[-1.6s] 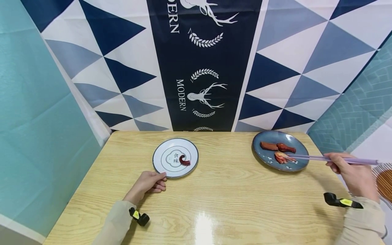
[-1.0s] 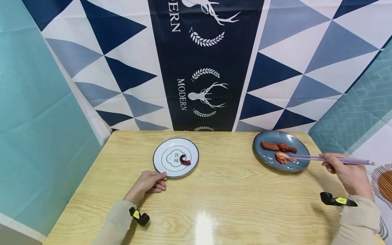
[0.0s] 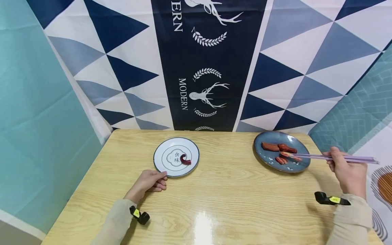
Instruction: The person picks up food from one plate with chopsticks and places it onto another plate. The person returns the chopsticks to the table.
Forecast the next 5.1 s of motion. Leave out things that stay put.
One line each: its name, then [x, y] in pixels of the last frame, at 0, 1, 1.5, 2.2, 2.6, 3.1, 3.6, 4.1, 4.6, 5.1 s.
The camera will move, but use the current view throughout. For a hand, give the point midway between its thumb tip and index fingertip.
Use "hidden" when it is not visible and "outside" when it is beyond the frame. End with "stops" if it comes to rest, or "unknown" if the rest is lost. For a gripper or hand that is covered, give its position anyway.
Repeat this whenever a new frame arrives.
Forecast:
purple chopsticks: [331, 158] [323, 152] [321, 152] [314, 154] [312, 154] [311, 152] [311, 149] [311, 146] [306, 145] [297, 144]
orange shrimp: [289, 155] [278, 153] [277, 153] [272, 157] [272, 157] [272, 155] [270, 152] [266, 150] [259, 152] [252, 152]
right hand: [334, 150] [325, 147] [323, 146] [316, 150] [313, 150] [313, 147] [313, 144] [310, 141] [305, 140] [297, 138]

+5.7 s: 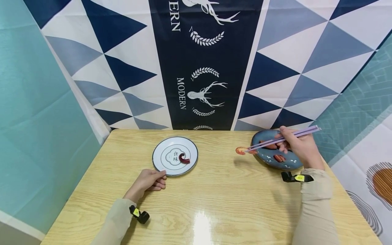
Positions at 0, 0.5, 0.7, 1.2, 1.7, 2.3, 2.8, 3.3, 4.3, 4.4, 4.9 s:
purple chopsticks: [283, 139] [274, 139] [270, 138] [265, 139] [258, 140] [253, 140] [250, 140] [247, 140] [243, 140] [243, 140] [240, 140]
orange shrimp: [243, 150] [236, 150] [233, 151] [229, 152] [224, 155] [220, 155] [217, 156] [215, 156] [213, 157] [212, 157] [210, 157]
right hand: [285, 133] [276, 133] [272, 133] [267, 134] [260, 136] [254, 136] [251, 136] [248, 136] [244, 137] [244, 136] [241, 136]

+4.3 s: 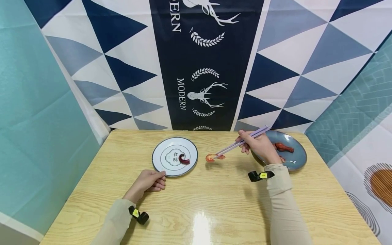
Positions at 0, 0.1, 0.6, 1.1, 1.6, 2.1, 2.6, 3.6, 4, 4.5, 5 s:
purple chopsticks: [243, 141] [243, 141] [239, 141] [238, 141] [236, 141] [235, 139] [232, 140] [227, 141] [225, 140] [223, 141] [221, 141]
orange shrimp: [213, 157] [212, 157] [209, 158] [208, 158] [207, 156] [206, 155] [204, 155] [199, 156] [197, 155] stops
right hand: [244, 137] [244, 137] [241, 137] [239, 137] [237, 136] [236, 135] [233, 136] [228, 137] [226, 136] [224, 137] [221, 138]

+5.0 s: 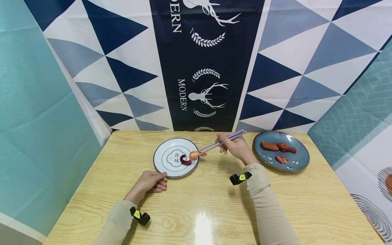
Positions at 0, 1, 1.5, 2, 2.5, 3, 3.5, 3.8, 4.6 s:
purple chopsticks: [222, 142] [215, 140] [212, 140] [209, 142] [206, 143] [205, 144] [207, 144] [214, 145] [230, 147]
orange shrimp: [195, 155] [190, 149] [188, 145] [186, 147] [184, 149] stops
right hand: [222, 138] [216, 137] [215, 136] [211, 138] [208, 140] [207, 142] [210, 140] [219, 140] [234, 140]

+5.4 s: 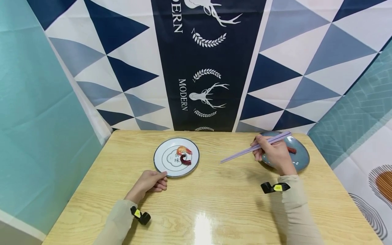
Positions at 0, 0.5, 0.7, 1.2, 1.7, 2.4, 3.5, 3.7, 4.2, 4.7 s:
purple chopsticks: [256, 148] [283, 146] [291, 146] [307, 147] [323, 150] [337, 149] [343, 150] [338, 150] [331, 151] [324, 153]
right hand: [261, 141] [285, 141] [294, 141] [311, 142] [325, 145] [341, 144] [342, 145] [337, 146] [329, 148] [322, 150]

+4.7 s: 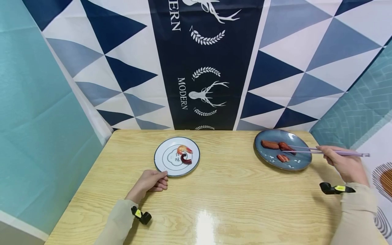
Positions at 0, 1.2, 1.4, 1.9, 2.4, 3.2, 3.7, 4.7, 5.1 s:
purple chopsticks: [326, 151] [327, 150] [329, 152] [327, 149] [327, 148] [328, 145] [319, 142] [308, 140] [303, 139]
red-brown chicken drumstick: [286, 148] [289, 148] [288, 148] [288, 147] [286, 146] [281, 143] [273, 141] [262, 138] [258, 138]
right hand: [324, 148] [328, 143] [328, 146] [330, 143] [333, 139] [336, 135] [326, 133] [314, 131] [309, 130]

